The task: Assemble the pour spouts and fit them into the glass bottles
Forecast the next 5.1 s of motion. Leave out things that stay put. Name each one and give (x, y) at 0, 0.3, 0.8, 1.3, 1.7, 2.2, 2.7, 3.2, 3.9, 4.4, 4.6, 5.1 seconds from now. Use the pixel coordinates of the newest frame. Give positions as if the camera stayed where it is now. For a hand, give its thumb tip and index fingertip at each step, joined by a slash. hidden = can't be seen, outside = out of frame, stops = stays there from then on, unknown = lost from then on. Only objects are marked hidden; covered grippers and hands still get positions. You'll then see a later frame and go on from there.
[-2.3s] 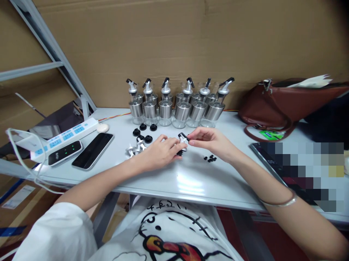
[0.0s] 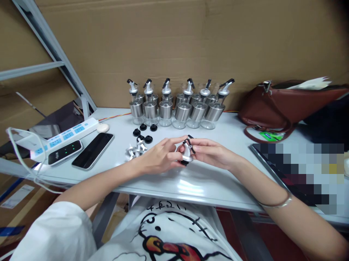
silver pour spout with black lever and stopper: (187, 152) (186, 151) (184, 152) (183, 150) (183, 150) (181, 148) (189, 132) (196, 127) (200, 125) (206, 121) (207, 120) (204, 117)
glass bottle with steel sleeve: (140, 102) (140, 102) (140, 102) (140, 102) (140, 102) (140, 102) (140, 102) (140, 102) (109, 87) (173, 131) (176, 153) (179, 160)
left hand: (183, 165)/(178, 159) (184, 164)/(179, 157) (183, 158)/(177, 149) (183, 154)/(176, 152) (184, 156)/(174, 153) (183, 154)/(176, 152) (169, 124)/(166, 119) unknown
right hand: (193, 148)/(182, 146) (194, 147)/(180, 142) (185, 147)/(180, 162) (184, 151)/(187, 163) (186, 148)/(189, 164) (182, 146)/(178, 154) (191, 134)/(184, 140) (197, 127)/(189, 136) (203, 124)/(193, 132) (208, 126)/(207, 126) (211, 126)/(212, 119) (209, 129)/(197, 121)

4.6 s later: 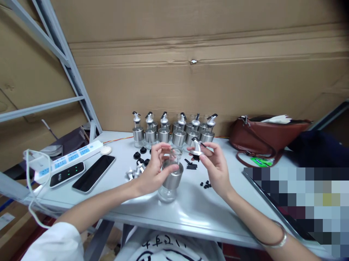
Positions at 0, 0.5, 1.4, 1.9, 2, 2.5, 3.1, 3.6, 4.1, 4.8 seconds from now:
silver pour spout with black lever and stopper: (196, 149) (190, 148) (176, 161) (175, 165) (176, 166) (140, 110) (129, 115) (141, 113) stops
glass bottle with steel sleeve: (171, 176) (174, 183) (172, 187) (171, 189) (171, 190) (149, 144) (134, 136) (143, 130) stops
left hand: (176, 165)/(169, 149) (180, 180)/(175, 152) (183, 199)/(173, 155) (184, 202)/(173, 161) (184, 201)/(173, 161) (155, 138)/(137, 115) (140, 125)/(131, 122) (145, 130)/(137, 123) (145, 139)/(144, 136) (143, 164)/(146, 165)
right hand: (199, 154)/(201, 147) (196, 156)/(187, 149) (178, 179)/(172, 166) (179, 178)/(172, 174) (179, 178)/(173, 176) (202, 158)/(212, 142) (216, 148)/(219, 140) (210, 150)/(210, 143) (192, 160)/(188, 160) (191, 164)/(186, 165)

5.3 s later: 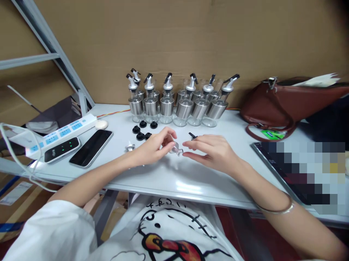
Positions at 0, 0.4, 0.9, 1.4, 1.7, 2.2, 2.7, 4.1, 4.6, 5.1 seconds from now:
silver pour spout body: (176, 149) (179, 151) (184, 150) (186, 147) (182, 149) (180, 152) (181, 154) (184, 157) (186, 162) (186, 159)
left hand: (175, 144)/(175, 141) (180, 156)/(179, 144) (181, 158)/(191, 155) (186, 168)/(190, 153) (186, 167)/(186, 154) (186, 171)/(186, 158) (186, 174)/(187, 159) (186, 181)/(187, 167) (184, 185)/(187, 171) (184, 182)/(188, 167)
right hand: (185, 153)/(184, 148) (187, 149)/(184, 148) (189, 146)/(187, 148) (190, 144)/(189, 143) (189, 144)/(185, 145) (207, 155)/(205, 159) (200, 153)/(198, 155) (191, 157)/(190, 154) (193, 159)/(180, 161) (192, 159)/(182, 157)

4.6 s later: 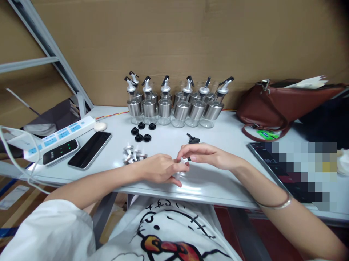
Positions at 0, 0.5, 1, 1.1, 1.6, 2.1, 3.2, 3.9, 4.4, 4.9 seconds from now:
silver pour spout body: (183, 162) (184, 159) (187, 144) (187, 142) (189, 141) (188, 141) (184, 154) (183, 152) (183, 152) (184, 149)
small black spout cap: (189, 159) (190, 156) hidden hidden hidden hidden (194, 156) (195, 154) stops
black ribbed stopper: (147, 138) (147, 138) (147, 138) (147, 138) (148, 138) (148, 138) (177, 156) (176, 154) (176, 153) (177, 149)
left hand: (182, 185)/(185, 171) (182, 182)/(186, 168) (150, 125)/(152, 127) (145, 125)/(147, 127) (145, 136)/(144, 136) (145, 135)/(144, 136) (169, 152)/(170, 153) (171, 153)/(169, 150) (172, 154)/(168, 150) (172, 146)/(168, 146)
right hand: (190, 159)/(178, 161) (189, 159)/(180, 158) (190, 140)/(186, 140) (192, 138)/(187, 139) (192, 136)/(188, 137) (193, 136)/(189, 137) (185, 150)/(187, 153) (183, 148)/(190, 151) (183, 149)/(190, 151) (183, 145)/(192, 149)

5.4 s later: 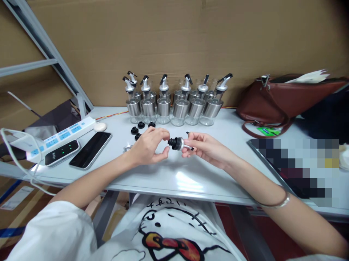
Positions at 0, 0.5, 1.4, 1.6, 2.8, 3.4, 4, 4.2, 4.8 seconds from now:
silver pour spout body: (182, 144) (182, 147) (183, 148) (183, 148) (181, 153) (181, 156) (181, 158) (181, 159) hidden
black ribbed stopper: (174, 144) (175, 143) (177, 147) (177, 147) (177, 150) (179, 153) (178, 157) stops
left hand: (167, 144)/(170, 142) (169, 144)/(172, 140) (172, 149)/(173, 147) (172, 149)/(175, 146) (172, 151)/(179, 153) (174, 154)/(177, 155) (172, 153)/(178, 159) (173, 155)/(178, 160) (174, 157)/(177, 160)
right hand: (182, 141)/(190, 144) (182, 146)/(192, 147) (182, 147)/(190, 149) (183, 146)/(190, 149) (181, 153)/(180, 146) (180, 154)/(177, 150) (183, 160)/(180, 154) stops

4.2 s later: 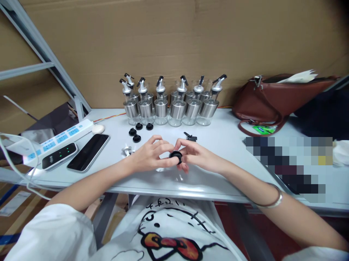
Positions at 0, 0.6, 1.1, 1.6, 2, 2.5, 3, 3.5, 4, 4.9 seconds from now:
left hand: (170, 155)/(175, 160) (171, 158)/(175, 161) (174, 160)/(174, 164) (174, 160)/(174, 165) (170, 155)/(174, 159) (172, 155)/(178, 156) (172, 156)/(177, 160) (175, 162)/(178, 159) stops
right hand: (180, 161)/(178, 154) (181, 162)/(179, 154) (180, 166)/(180, 156) (179, 166)/(180, 156) (178, 158)/(179, 152) (179, 152)/(177, 151) (177, 157)/(178, 152) (179, 163)/(175, 158) (180, 158)/(172, 155) (174, 157)/(170, 157)

